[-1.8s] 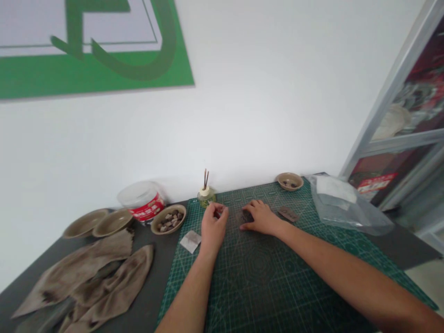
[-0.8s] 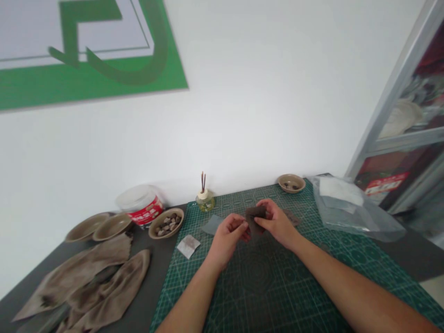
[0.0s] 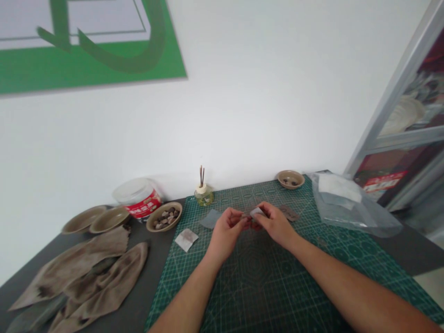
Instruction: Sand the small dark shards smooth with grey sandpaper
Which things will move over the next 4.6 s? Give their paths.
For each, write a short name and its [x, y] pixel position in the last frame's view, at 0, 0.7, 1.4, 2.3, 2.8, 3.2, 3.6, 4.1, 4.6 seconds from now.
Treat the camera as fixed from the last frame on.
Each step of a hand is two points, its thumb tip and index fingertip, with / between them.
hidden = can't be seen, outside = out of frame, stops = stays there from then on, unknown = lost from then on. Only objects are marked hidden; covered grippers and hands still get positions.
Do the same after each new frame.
grey sandpaper piece: [256, 215] [258, 218] [256, 221] [263, 221] [266, 212] [265, 209] [259, 213] [244, 221] [246, 218]
small dark shard: [246, 217] [249, 220] hidden [250, 226] [248, 220] [250, 222] [249, 219] hidden hidden
left hand: [249, 220]/[244, 219] [249, 226]/[249, 225] [249, 230]/[252, 229] [252, 229]/[251, 225] [251, 225]/[247, 218] [253, 227]/[250, 221] [252, 225]/[248, 221] [246, 227]/[245, 225] [247, 220]/[244, 220]
right hand: [254, 215]/[255, 215] [252, 217]/[255, 217] [250, 225]/[255, 218] [256, 224]/[260, 224] [259, 223]/[262, 206] [262, 216]/[259, 205] [260, 213]/[252, 205] [252, 228]/[239, 216] [256, 226]/[244, 209]

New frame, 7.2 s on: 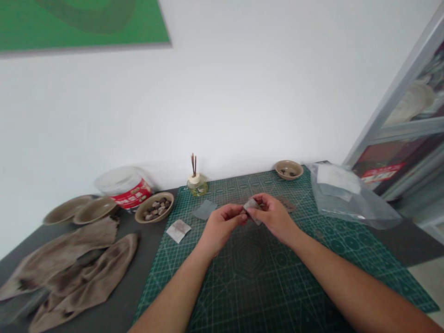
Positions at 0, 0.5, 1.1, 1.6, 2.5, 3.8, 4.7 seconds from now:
grey sandpaper piece: [253, 209] [254, 213] [253, 212] [266, 206] [255, 215] stops
left hand: [247, 219]/[247, 211] [247, 217]/[245, 219] [248, 220]/[248, 224] [243, 212]/[242, 212] [247, 219]/[248, 220] [243, 210]/[242, 208] [244, 220]/[244, 225]
right hand: [249, 210]/[250, 204] [248, 211]/[249, 209] [249, 209]/[249, 208] [259, 197]/[263, 197] [249, 207]/[250, 215] [249, 208]/[248, 208] [246, 210]/[247, 219]

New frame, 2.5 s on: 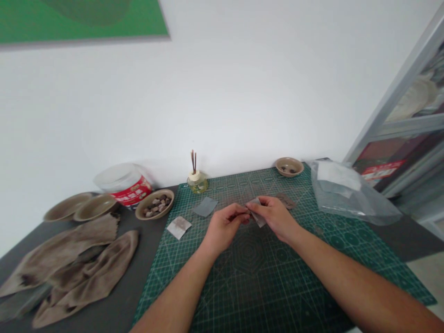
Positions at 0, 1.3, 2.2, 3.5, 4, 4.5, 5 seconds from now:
small dark shard: [248, 212] [241, 205] hidden hidden [243, 206] [242, 207] [241, 208]
left hand: [247, 216]/[248, 217] [244, 207]/[243, 205] [245, 217]/[245, 222] [244, 217]/[244, 221] [243, 209]/[243, 207] [249, 218]/[248, 218] [248, 216]/[244, 218]
right hand: [250, 204]/[251, 212] [250, 205]/[248, 205] [247, 207]/[248, 216] [246, 209]/[247, 216] [255, 197]/[253, 203] [247, 205]/[251, 211] [248, 206]/[250, 209]

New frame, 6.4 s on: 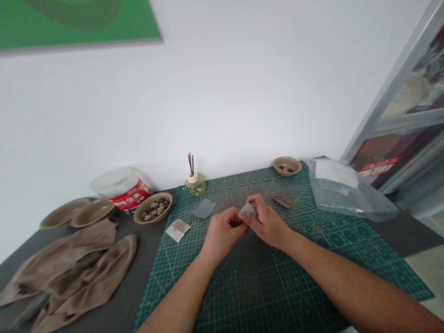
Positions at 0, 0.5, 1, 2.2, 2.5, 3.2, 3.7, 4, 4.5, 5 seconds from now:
grey sandpaper piece: [248, 213] [252, 205] [252, 213] [242, 220] [248, 245] [248, 245] [250, 242] [247, 243] [243, 238] [243, 236]
small dark shard: [244, 213] [247, 215] [241, 207] [234, 206] [242, 216] [244, 228] [256, 230] [252, 230] [251, 227] [254, 225]
left hand: [247, 225]/[245, 226] [247, 219]/[246, 219] [243, 212]/[242, 209] [233, 209]/[232, 209] [239, 219]/[239, 218] [241, 236]/[243, 232] [244, 242]/[246, 237] [246, 258]/[249, 237] [242, 257]/[246, 236] [242, 256]/[246, 238]
right hand: [244, 214]/[248, 204] [248, 205]/[251, 204] [248, 206]/[250, 203] [248, 211]/[257, 210] [251, 223]/[250, 221] [247, 236]/[247, 230] [258, 237]/[261, 234] [253, 239]/[250, 231] [254, 228]/[251, 222] [257, 229]/[250, 225]

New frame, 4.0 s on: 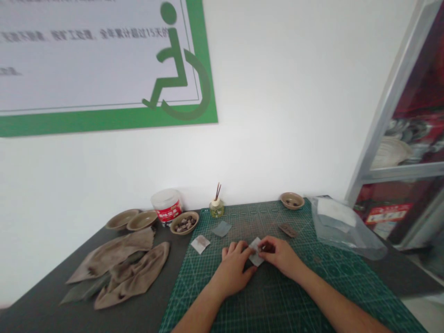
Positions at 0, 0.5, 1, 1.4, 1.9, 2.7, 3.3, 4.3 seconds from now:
small dark shard: [260, 248] [259, 245] [262, 244] [261, 246] [261, 247] [259, 251] [253, 255] [253, 246]
right hand: [260, 256]/[258, 249] [261, 245]/[259, 241] [264, 247]/[258, 244] [264, 247]/[258, 244] [260, 252]/[266, 248] [262, 259]/[255, 258] [255, 262]/[253, 264] [256, 257]/[253, 258]

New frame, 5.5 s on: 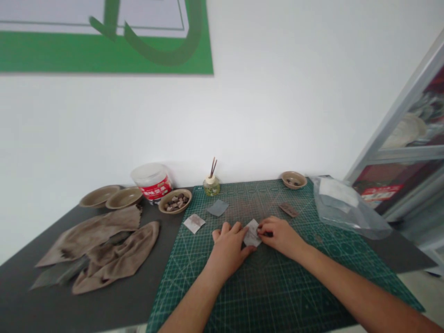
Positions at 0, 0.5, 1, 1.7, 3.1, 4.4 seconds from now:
grey sandpaper piece: [253, 234] [251, 234] [250, 233] [250, 232] [251, 234] [259, 212]
small dark shard: [259, 231] [255, 226] [251, 239] [252, 238] [238, 227] [241, 212]
left hand: [254, 249]/[252, 231] [254, 249]/[251, 232] [253, 249]/[251, 232] [253, 250]/[250, 233] [238, 231]/[237, 230] [242, 215]/[244, 213]
right hand: [257, 235]/[255, 236] [255, 235]/[254, 236] [253, 243]/[251, 244] [253, 244]/[252, 244] [256, 250]/[248, 219] [255, 218]/[259, 218]

